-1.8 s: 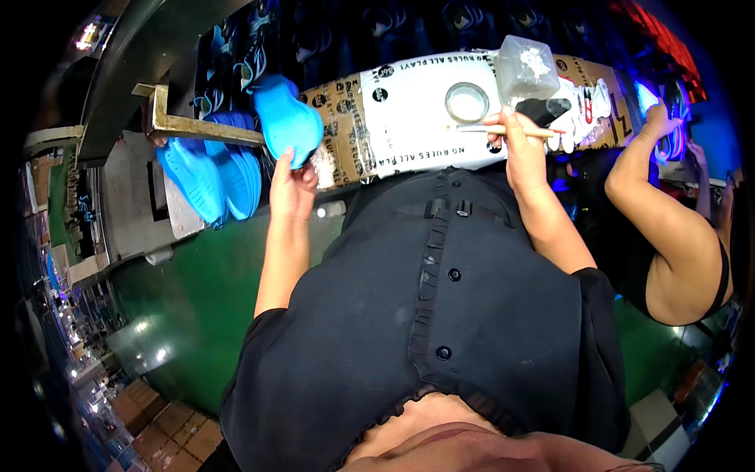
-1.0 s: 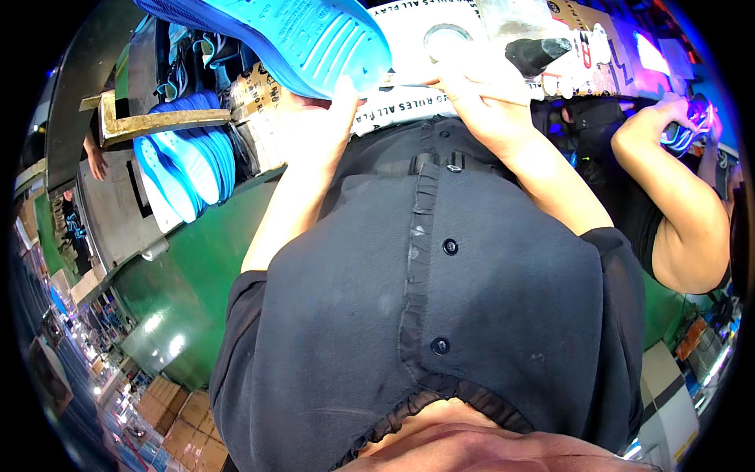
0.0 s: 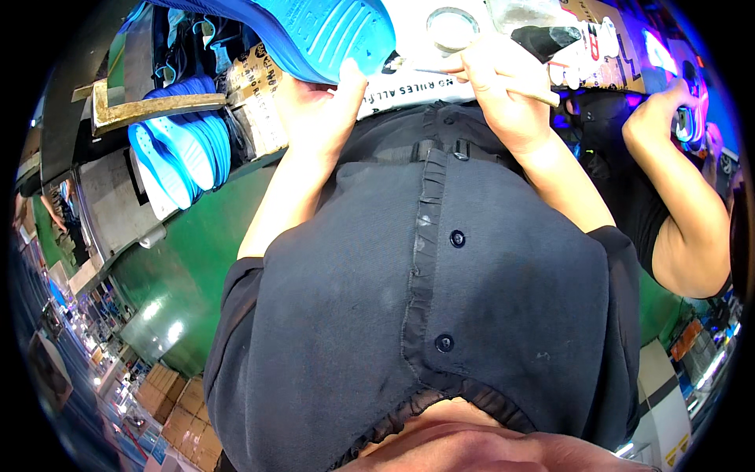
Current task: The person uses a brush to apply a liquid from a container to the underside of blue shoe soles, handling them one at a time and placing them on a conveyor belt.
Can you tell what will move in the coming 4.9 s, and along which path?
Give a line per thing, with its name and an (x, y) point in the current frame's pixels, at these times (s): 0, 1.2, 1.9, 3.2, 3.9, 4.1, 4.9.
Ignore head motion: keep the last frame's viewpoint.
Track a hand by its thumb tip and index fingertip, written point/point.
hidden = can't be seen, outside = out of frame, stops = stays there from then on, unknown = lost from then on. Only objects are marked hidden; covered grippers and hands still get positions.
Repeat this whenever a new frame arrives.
wooden-handled brush: (486, 80) (518, 74) (506, 67) (502, 68) (512, 70) (508, 64) (493, 61)
blue shoe sole: hidden hidden hidden (216, 188) (280, 80) (286, 77) (236, 28)
stack of blue shoe soles: (198, 139) (198, 139) (198, 139) (230, 177) (300, 77) (305, 74) (326, 112)
right hand: (458, 61)/(450, 63) (522, 56)/(504, 64) (506, 46)/(485, 61) (490, 45)/(475, 51) (508, 49)/(486, 61) (497, 47)/(478, 58) (464, 42)/(448, 46)

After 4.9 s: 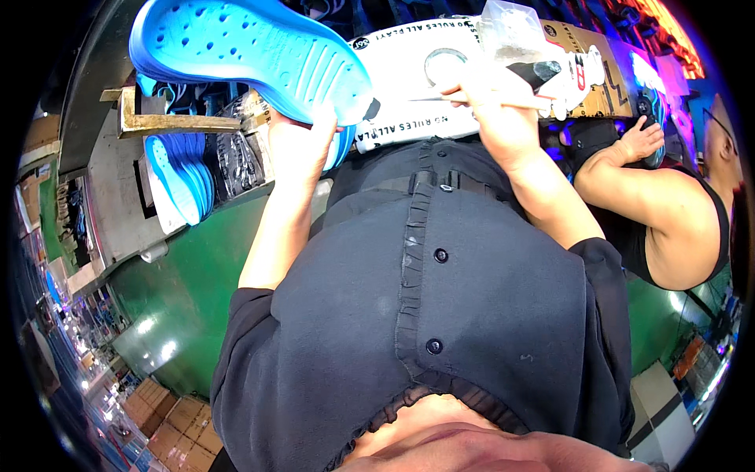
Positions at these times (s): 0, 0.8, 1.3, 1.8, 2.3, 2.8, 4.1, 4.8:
wooden-handled brush: (481, 99) (443, 111) (451, 114) (459, 112) (478, 108) (495, 108) (513, 107) (475, 95)
blue shoe sole: (260, 57) (292, 52) (277, 61) (255, 76) (272, 59) (270, 28) hidden hidden
left hand: (331, 103)/(306, 83) (355, 108)/(330, 82) (354, 107)/(332, 80) (356, 108)/(337, 84) (352, 96)/(326, 75) (350, 92)/(318, 67) unknown
right hand: (457, 83)/(443, 86) (437, 104)/(429, 107) (439, 104)/(435, 109) (445, 98)/(439, 106) (473, 88)/(454, 99) (480, 91)/(463, 93) (515, 90)/(496, 100) (471, 78)/(455, 93)

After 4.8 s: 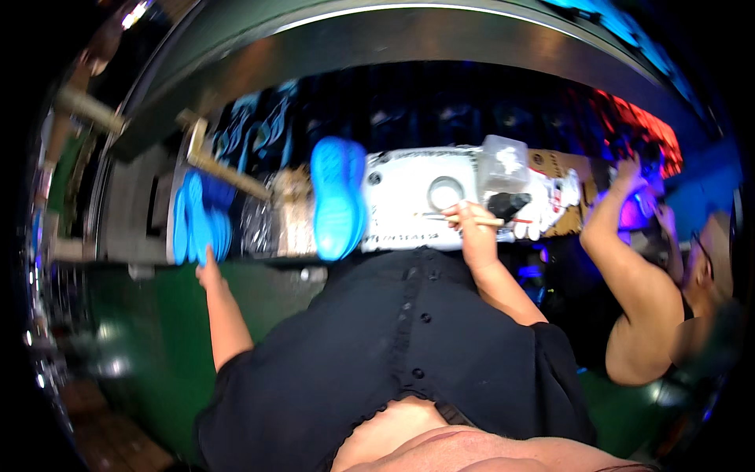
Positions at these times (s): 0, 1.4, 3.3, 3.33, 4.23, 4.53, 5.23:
wooden-handled brush: (462, 218) (474, 221) (446, 230) (444, 231) (453, 232) (449, 235) (450, 229)
stack of blue shoe soles: (208, 219) (285, 229) (308, 200) stops
blue shoe sole: hidden (280, 222) (351, 166) (351, 166) stops
left hand: (212, 241)/(205, 255) (278, 276)/(272, 263) (375, 213)/(363, 192) (375, 213)/(363, 193) (381, 214)/(372, 193) stops
right hand: (462, 204)/(448, 215) (471, 204)/(457, 212) (440, 219)/(434, 223) (437, 221)/(431, 225) (449, 221)/(440, 223) (443, 223)/(433, 226) (447, 216)/(437, 217)

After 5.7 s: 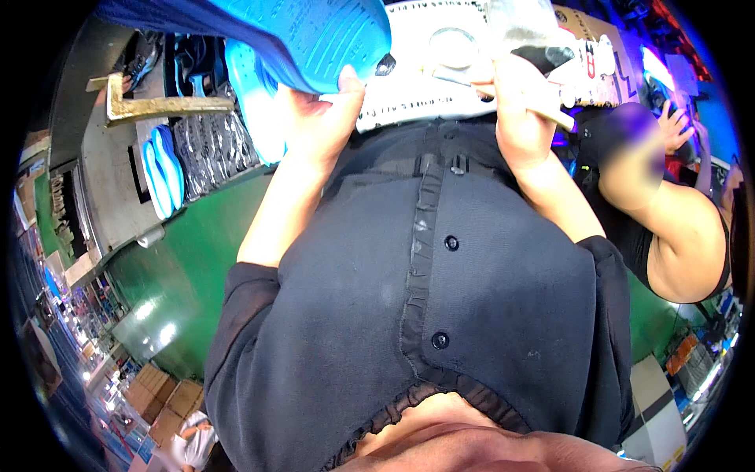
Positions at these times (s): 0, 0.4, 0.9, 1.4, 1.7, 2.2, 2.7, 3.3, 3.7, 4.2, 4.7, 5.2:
wooden-handled brush: (500, 93) (523, 98) (524, 94) (512, 88) (517, 70) (488, 52) (495, 49) (522, 55) (477, 83) (478, 82) (468, 90) (466, 93)
blue shoe sole: hidden (311, 72) (311, 72) (311, 72) (311, 72) (310, 75) (320, 66) (300, 20) (301, 14) (304, 17) (307, 20) (299, 24)
right hand: (497, 69)/(481, 70) (516, 74)/(501, 84) (531, 77)/(509, 88) (510, 71)/(490, 82) (512, 49)/(490, 56) (464, 44)/(467, 47) (479, 40)/(473, 42) (511, 38)/(495, 39) (461, 71)/(451, 65) (467, 66)/(457, 65) (460, 74)/(452, 77) (451, 80)/(445, 82)

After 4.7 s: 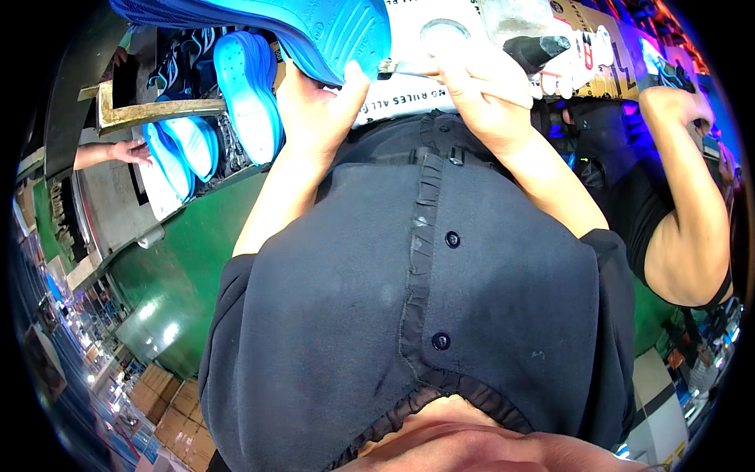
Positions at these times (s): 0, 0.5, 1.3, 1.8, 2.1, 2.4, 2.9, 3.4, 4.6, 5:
wooden-handled brush: (458, 81) (455, 85) (518, 67) (516, 65) (533, 82) (530, 77) (527, 76) (493, 68) (506, 69) (476, 90)
blue shoe sole: (283, 19) (276, 23) (276, 22) (278, 2) hidden hidden hidden hidden hidden hidden
blue shoe sole: (245, 97) (245, 97) (245, 97) (245, 97) (245, 97) (245, 97) (245, 97) (249, 101) (270, 20) (313, 15)
left hand: (363, 68)/(324, 39) (357, 65)/(321, 40) (344, 55)/(293, 32) (341, 47)/(290, 22) unknown
right hand: (448, 65)/(440, 69) (439, 72)/(433, 74) (522, 50)/(493, 48) (517, 48)/(493, 48) (524, 57)/(511, 60) (538, 58)/(515, 66) (537, 57)/(513, 66) (494, 45)/(472, 60) (507, 48)/(484, 53) (466, 71)/(455, 73)

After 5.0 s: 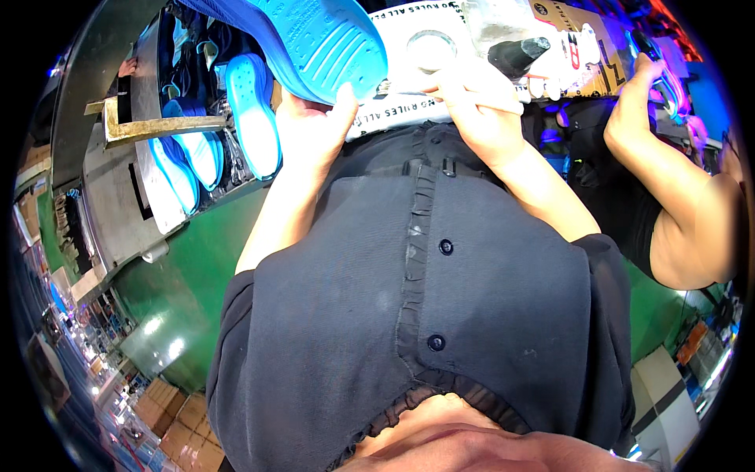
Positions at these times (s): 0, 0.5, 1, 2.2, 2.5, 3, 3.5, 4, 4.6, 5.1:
wooden-handled brush: (455, 97) (455, 92) (453, 99) (447, 89) (467, 95) (493, 89) (491, 94) (511, 87) (487, 78) (483, 78)
blue shoe sole: (301, 35) (317, 42) (303, 45) (310, 50) (308, 52) (284, 32) hidden hidden hidden hidden
left hand: (355, 87)/(324, 62) (359, 90)/(337, 67) (356, 87)/(336, 66) (353, 86)/(328, 65) (353, 89)/(326, 66) (335, 79)/(315, 59) unknown
right hand: (444, 80)/(434, 82) (442, 78)/(433, 80) (437, 88)/(431, 90) (441, 75)/(433, 75) (454, 74)/(442, 76) (480, 66)/(469, 67) (495, 76)/(479, 86) (509, 71)/(491, 82) (478, 62)/(466, 78) (473, 62)/(459, 76)

